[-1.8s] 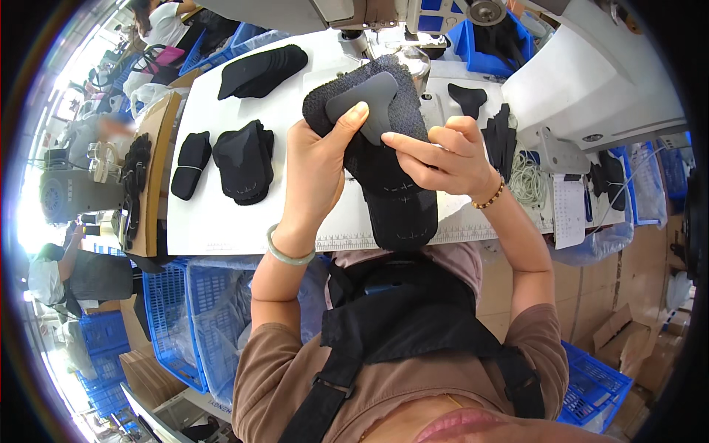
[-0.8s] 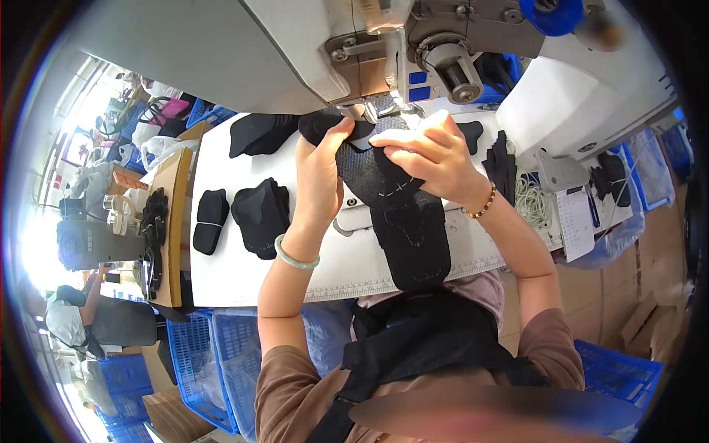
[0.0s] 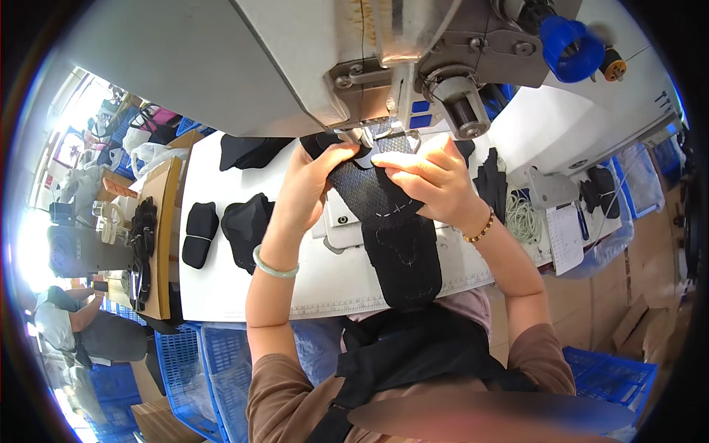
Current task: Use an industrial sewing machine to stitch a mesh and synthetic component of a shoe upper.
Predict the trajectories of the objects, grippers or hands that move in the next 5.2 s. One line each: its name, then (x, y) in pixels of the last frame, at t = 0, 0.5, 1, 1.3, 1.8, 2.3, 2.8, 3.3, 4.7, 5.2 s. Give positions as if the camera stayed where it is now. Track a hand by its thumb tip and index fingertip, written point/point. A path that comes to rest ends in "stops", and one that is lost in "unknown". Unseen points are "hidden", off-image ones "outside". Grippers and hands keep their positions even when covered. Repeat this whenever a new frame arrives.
black mesh shoe tongue with synthetic patch: (366, 177) (365, 178) (367, 170) (365, 169) (367, 164) (365, 163) (361, 168) (361, 169) (370, 172) (379, 168)
left hand: (344, 145)/(349, 137) (347, 150)/(352, 143) (343, 145)/(349, 138) (343, 149)/(350, 142) (350, 151)/(359, 150) (353, 159)/(351, 145) (331, 145)/(341, 143) (341, 159)/(345, 149) (346, 198)/(348, 161) (360, 192)/(368, 165)
right hand: (397, 186)/(395, 181) (400, 184)/(386, 174) (407, 178)/(390, 175) (412, 176)/(401, 169) (425, 167)/(409, 155) (430, 143)/(419, 129) (430, 139)/(420, 125) (438, 127)/(440, 111) (396, 185)/(391, 200) (401, 186)/(398, 200)

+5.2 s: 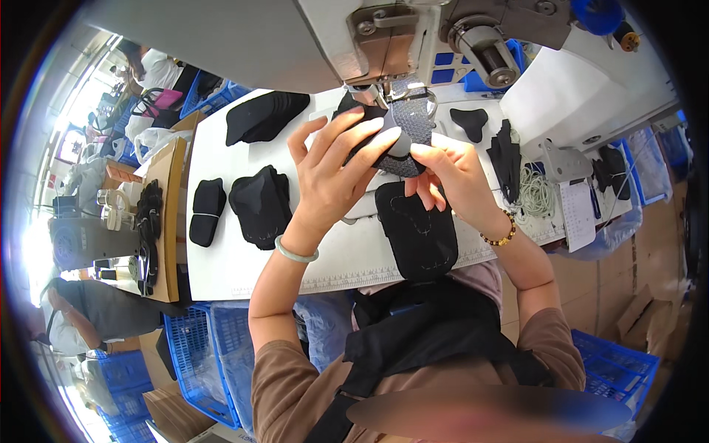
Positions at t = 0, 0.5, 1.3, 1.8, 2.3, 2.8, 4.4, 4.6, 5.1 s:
black mesh shoe tongue with synthetic patch: (393, 133) (399, 135) (389, 129) (377, 125) (377, 124) (384, 122) (391, 146) (402, 141) (396, 138)
left hand: (374, 158)/(383, 129) (375, 153)/(388, 134) (362, 133)/(377, 120) (358, 123)/(364, 110) (352, 126)/(364, 113) (362, 135)/(374, 118) (360, 163)/(381, 128) (377, 167)/(387, 131) (374, 155)/(388, 129)
right hand: (418, 151)/(414, 167) (430, 158)/(425, 150) (418, 153)/(407, 141) (404, 149)/(393, 129) (403, 142)/(396, 124) (403, 151)/(392, 135) (404, 168)/(404, 156) (422, 165)/(422, 154) (425, 166)/(417, 154)

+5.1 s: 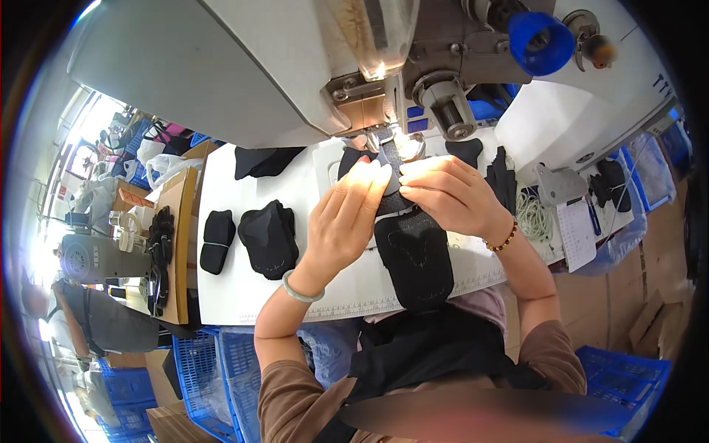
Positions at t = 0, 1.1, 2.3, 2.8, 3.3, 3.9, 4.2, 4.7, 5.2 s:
black mesh shoe tongue with synthetic patch: (388, 177) (371, 156) (343, 163) (352, 176) (358, 180) (367, 184) (368, 182) (370, 182) (388, 180)
left hand: (369, 193)/(380, 170) (350, 166)/(357, 150) (335, 138)/(350, 143) (352, 146)/(354, 149) (348, 147)/(358, 154) (351, 159)/(361, 156) (350, 160)/(359, 157) (354, 176)/(362, 169) (392, 183)/(389, 175)
right hand: (416, 202)/(407, 192) (396, 181)/(388, 163) unknown

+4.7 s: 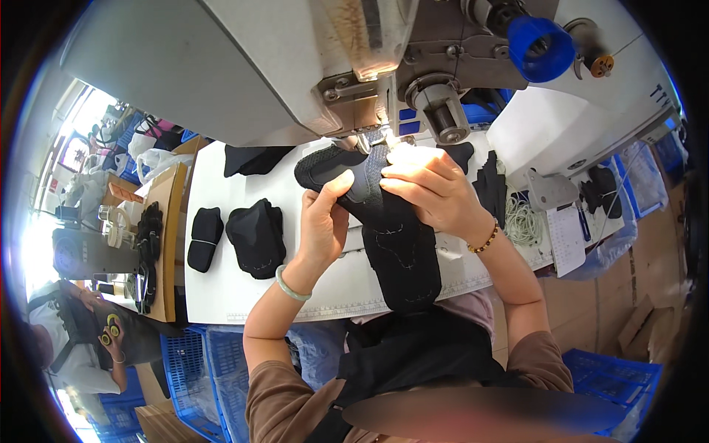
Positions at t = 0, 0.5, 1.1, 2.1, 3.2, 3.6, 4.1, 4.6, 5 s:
black mesh shoe tongue with synthetic patch: (360, 183) (378, 182) (373, 183) (377, 173) (367, 239) (253, 234) stops
black T-shaped synthetic patch: (462, 153) (462, 153) (462, 153) (462, 153) (462, 153) (452, 155) (458, 201) (385, 252) (384, 251)
left hand: (344, 176)/(352, 170) (382, 185)/(379, 176) (370, 171)/(358, 150) (349, 148)/(359, 143) (339, 230)/(333, 212) (232, 220)/(216, 217) (395, 241)/(371, 212) (392, 237)/(386, 217) (393, 230)/(387, 223)
right hand: (405, 194)/(388, 184) (418, 185)/(406, 170) (412, 188)/(396, 167) (420, 176)/(399, 167) (401, 209)/(400, 207) (453, 160)/(462, 151) (455, 190)/(461, 186) (410, 254)/(411, 248) (407, 253)/(408, 246)

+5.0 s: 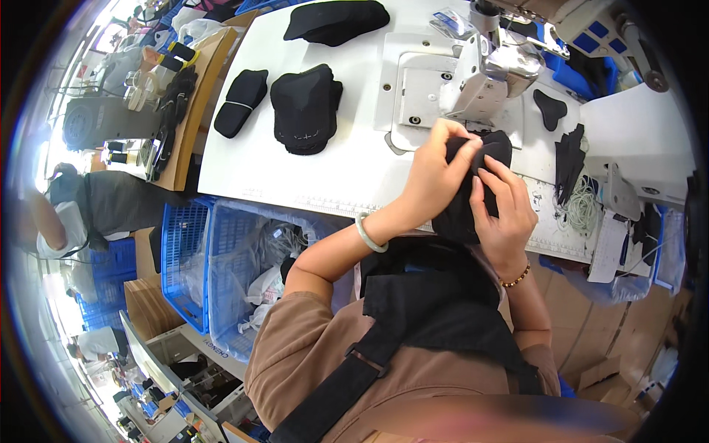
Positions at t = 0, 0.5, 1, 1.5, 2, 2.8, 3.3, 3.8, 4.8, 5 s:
black mesh shoe tongue: (470, 183) (495, 130) (489, 128) (479, 132) (480, 133) (453, 104) (473, 77) (480, 81) (473, 79) (474, 77)
black T-shaped synthetic patch: (479, 162) (491, 125) (492, 126) (485, 122) (483, 120) (449, 77) (466, 49) (470, 53) (465, 47) (463, 45)
left hand: (474, 147)/(469, 137) (480, 119)/(486, 113) (465, 98)/(485, 112) (474, 121)/(477, 114) (477, 116)/(479, 112) (429, 69)/(435, 61) (452, 29)/(462, 28) (458, 30)/(469, 27) (460, 46)/(469, 43) (457, 45)/(466, 40)
right hand: (478, 178)/(484, 170) (506, 145)/(522, 144) (504, 132)/(511, 138) (494, 133)/(503, 140) (500, 131)/(511, 137) (486, 128)/(471, 118) (501, 101)/(490, 75) (500, 105)/(495, 71) (505, 107)/(487, 65) (502, 107)/(495, 69)

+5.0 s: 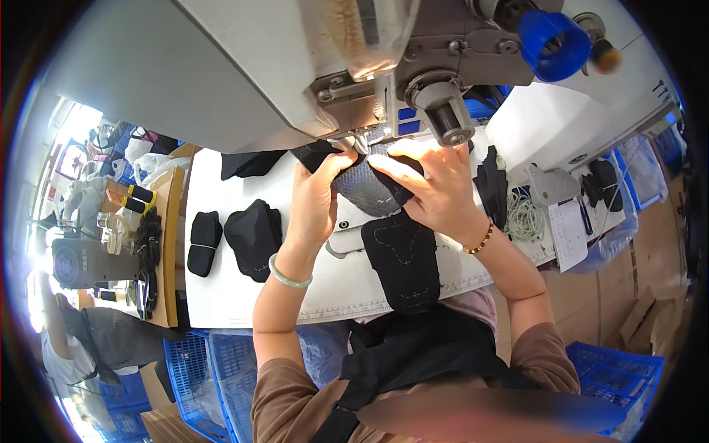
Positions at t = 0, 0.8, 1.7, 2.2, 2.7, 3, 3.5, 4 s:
black mesh shoe tongue: (363, 179) (365, 167) (360, 175) (359, 178) (363, 179) (362, 173) (371, 173) (379, 172)
black T-shaped synthetic patch: (347, 154) (332, 165) (335, 178) (348, 183) (356, 179) (360, 175) (372, 175) (379, 173)
left hand: (342, 156)/(348, 148) (351, 157)/(351, 151) (336, 157)/(339, 151) (338, 165)/(352, 162) (360, 166)/(357, 161) (336, 219)/(324, 214) (369, 198)/(356, 159) (367, 196)/(375, 175)
right hand: (400, 187)/(376, 165) (418, 159)/(400, 140) (429, 139)/(430, 118) (430, 149)/(434, 128) (418, 160)/(427, 143) (402, 194)/(407, 183) (405, 198)/(402, 191) (412, 187)/(408, 182)

